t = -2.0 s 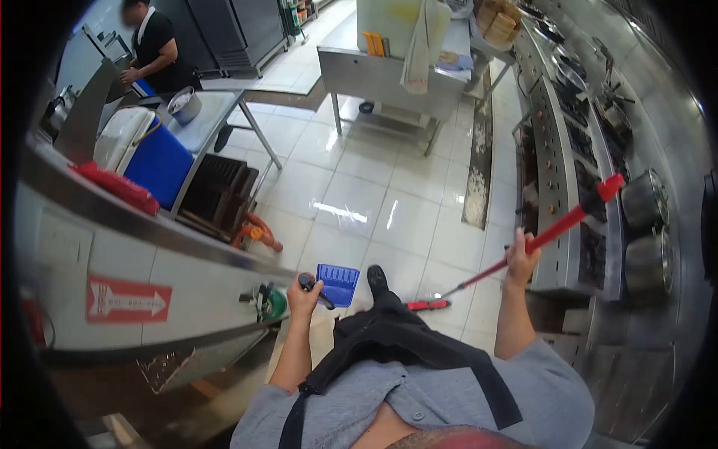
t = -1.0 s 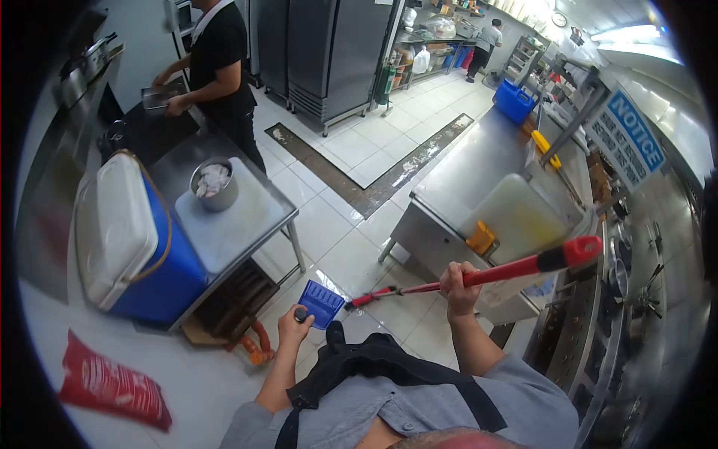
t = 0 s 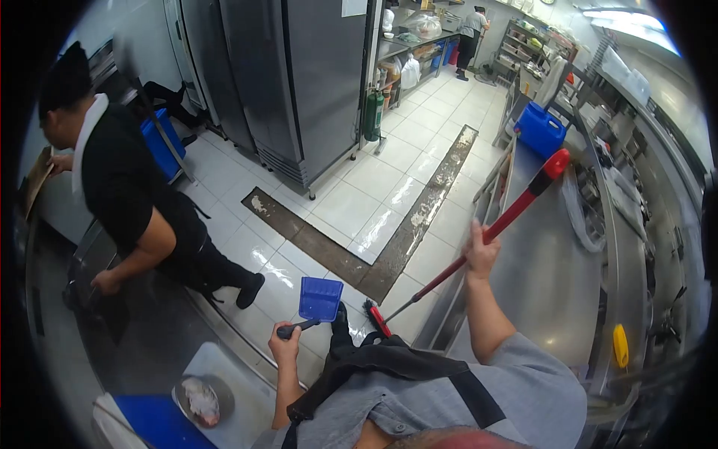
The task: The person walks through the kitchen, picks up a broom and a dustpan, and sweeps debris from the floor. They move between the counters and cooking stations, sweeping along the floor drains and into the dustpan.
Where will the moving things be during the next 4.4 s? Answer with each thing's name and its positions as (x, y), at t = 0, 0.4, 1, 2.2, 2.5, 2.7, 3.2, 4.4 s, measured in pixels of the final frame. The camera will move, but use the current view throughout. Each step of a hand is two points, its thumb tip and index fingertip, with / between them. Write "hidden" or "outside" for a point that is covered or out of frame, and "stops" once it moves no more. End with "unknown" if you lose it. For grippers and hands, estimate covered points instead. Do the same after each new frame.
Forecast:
red long-handled broom: (458, 265) (459, 174) (473, 123) (500, 95) (503, 75) (505, 71) (516, 76) (519, 98)
blue dustpan with upright handle: (320, 302) (312, 262) (346, 176) (417, 131) (425, 121) (428, 123) (462, 125) (507, 182)
left hand: (299, 327)/(291, 324) (299, 226)/(292, 224) (336, 133)/(332, 131) (422, 85)/(420, 85) (434, 78)/(432, 78) (441, 81)/(438, 81) (477, 87)/(475, 87) (521, 139)/(524, 140)
right hand: (475, 220)/(477, 240) (484, 146)/(483, 159) (489, 109)/(488, 115) (513, 91)/(512, 94) (516, 71)/(515, 73) (517, 68)/(514, 69) (528, 74)/(524, 75) (527, 82)/(522, 82)

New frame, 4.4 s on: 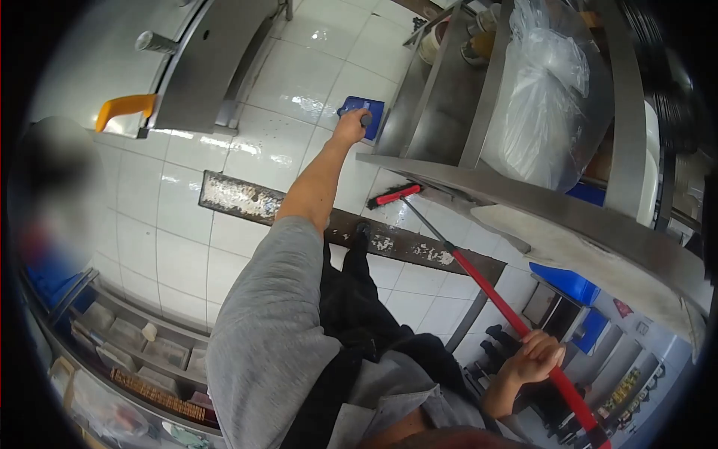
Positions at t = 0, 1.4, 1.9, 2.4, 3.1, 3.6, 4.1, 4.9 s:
red long-handled broom: (488, 288) (409, 103) outside hidden hidden hidden hidden hidden
blue dustpan with upright handle: (365, 117) (380, 120) (380, 120) (380, 120) hidden hidden hidden hidden
right hand: (561, 350)/(543, 358) (502, 58)/(501, 69) outside unknown

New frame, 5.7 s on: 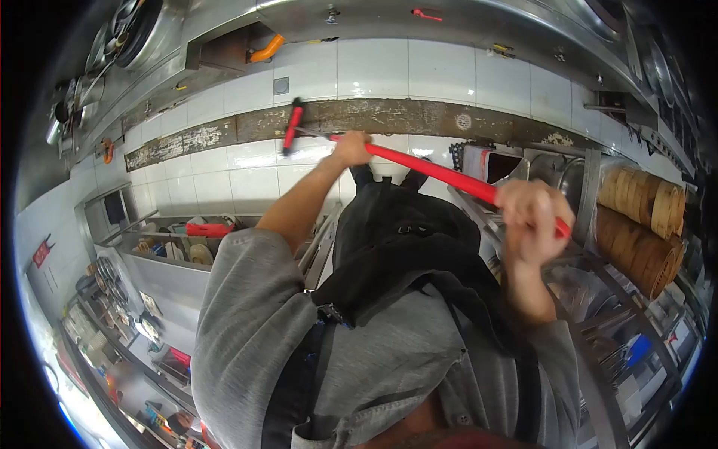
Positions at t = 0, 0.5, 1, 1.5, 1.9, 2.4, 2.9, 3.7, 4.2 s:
red long-handled broom: (417, 165) (519, 214) (397, 169) (527, 230) (432, 154) (544, 205) (323, 149) (381, 160) (257, 162)
left hand: (378, 150)/(370, 150) (478, 185)/(475, 180) (359, 152)/(351, 148) (480, 184)/(474, 181) (385, 133)/(381, 125) (498, 164)/(492, 155) (308, 135)/(303, 129) (391, 147)/(391, 136) (279, 146)/(271, 138)
right hand: (554, 207)/(539, 224) (618, 420)/(612, 397) (495, 198)/(486, 209) (616, 414)/(608, 390) (549, 237)/(540, 247) (634, 390)/(620, 362) (383, 196)/(377, 187) outside/(577, 436) (246, 189)/(251, 189)

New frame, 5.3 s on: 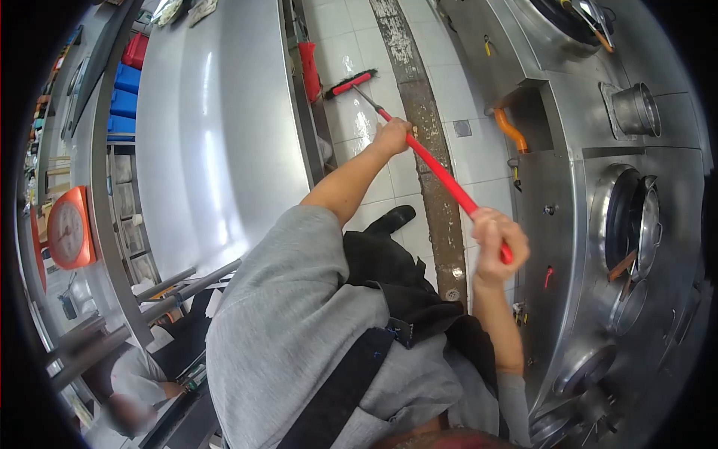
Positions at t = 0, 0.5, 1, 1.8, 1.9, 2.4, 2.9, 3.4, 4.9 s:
red long-handled broom: (429, 161) (529, 277) (506, 155) (519, 32) (529, 17) outside hidden hidden hidden
left hand: (414, 143)/(408, 137) (498, 246)/(496, 241) (452, 167)/(460, 136) (422, 76)/(421, 66) (403, 76)/(402, 67) (325, 63)/(318, 64) outside outside outside
right hand: (498, 227)/(495, 235) (620, 436)/(611, 427) (546, 222)/(540, 240) (616, 79)/(615, 90) (631, 56)/(628, 66) unknown

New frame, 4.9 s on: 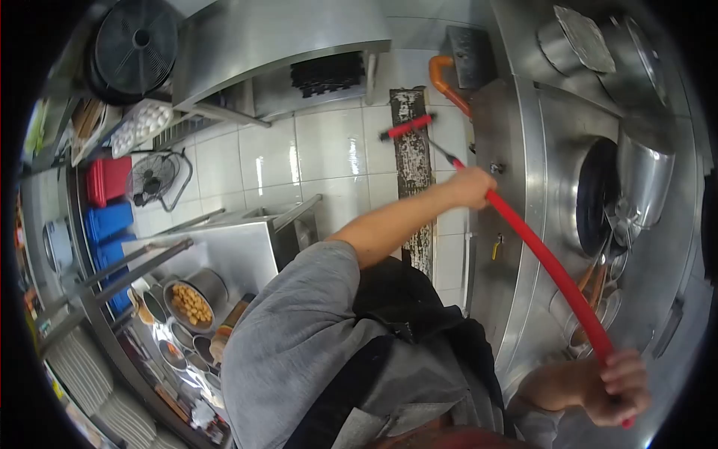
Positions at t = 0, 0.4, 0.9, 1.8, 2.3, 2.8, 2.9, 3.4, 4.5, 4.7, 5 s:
red long-handled broom: (516, 222) (489, 187) (490, 414) (450, 404) outside outside outside outside outside outside outside
left hand: (485, 199)/(485, 192) (463, 166)/(470, 153) (469, 372)/(471, 366) (443, 362)/(448, 353) (419, 424)/(424, 421) (408, 420)/(411, 420) (406, 422)/(409, 420) outside outside outside outside
right hand: (628, 405)/(616, 393) (531, 268)/(526, 272) outside outside outside outside outside outside outside outside outside

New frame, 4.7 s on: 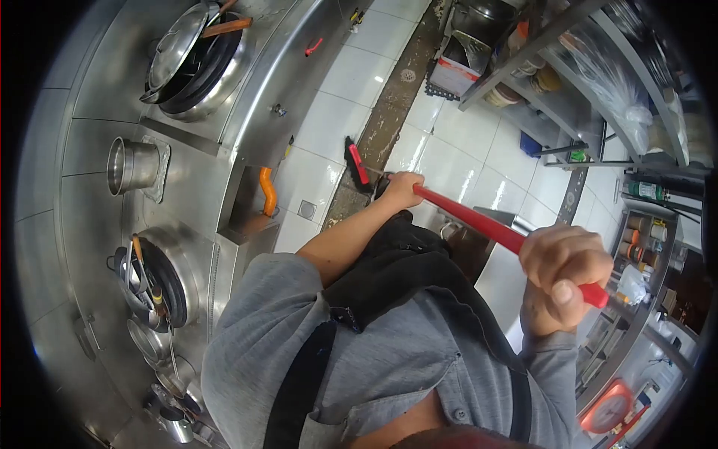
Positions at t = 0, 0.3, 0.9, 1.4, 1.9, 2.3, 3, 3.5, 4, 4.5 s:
red long-handled broom: (454, 209) (460, 111) (439, 34) (444, 31) (456, 40) (451, 35) (451, 43) (442, 40) (438, 34) (443, 33)
left hand: (425, 192)/(414, 191) (435, 128)/(421, 131) (430, 64)/(419, 68) (433, 60)/(422, 64) (438, 63)/(427, 68) (439, 57)/(428, 60) (436, 58)/(425, 64) (432, 50)/(424, 56) stops
right hand: (559, 288)/(563, 287) (592, 89)/(594, 98) outside outside outside/(555, 4) outside/(541, 5) (508, 5)/(539, 13) (465, 11)/(503, 14) (468, 3)/(508, 10) outside/(519, 8)

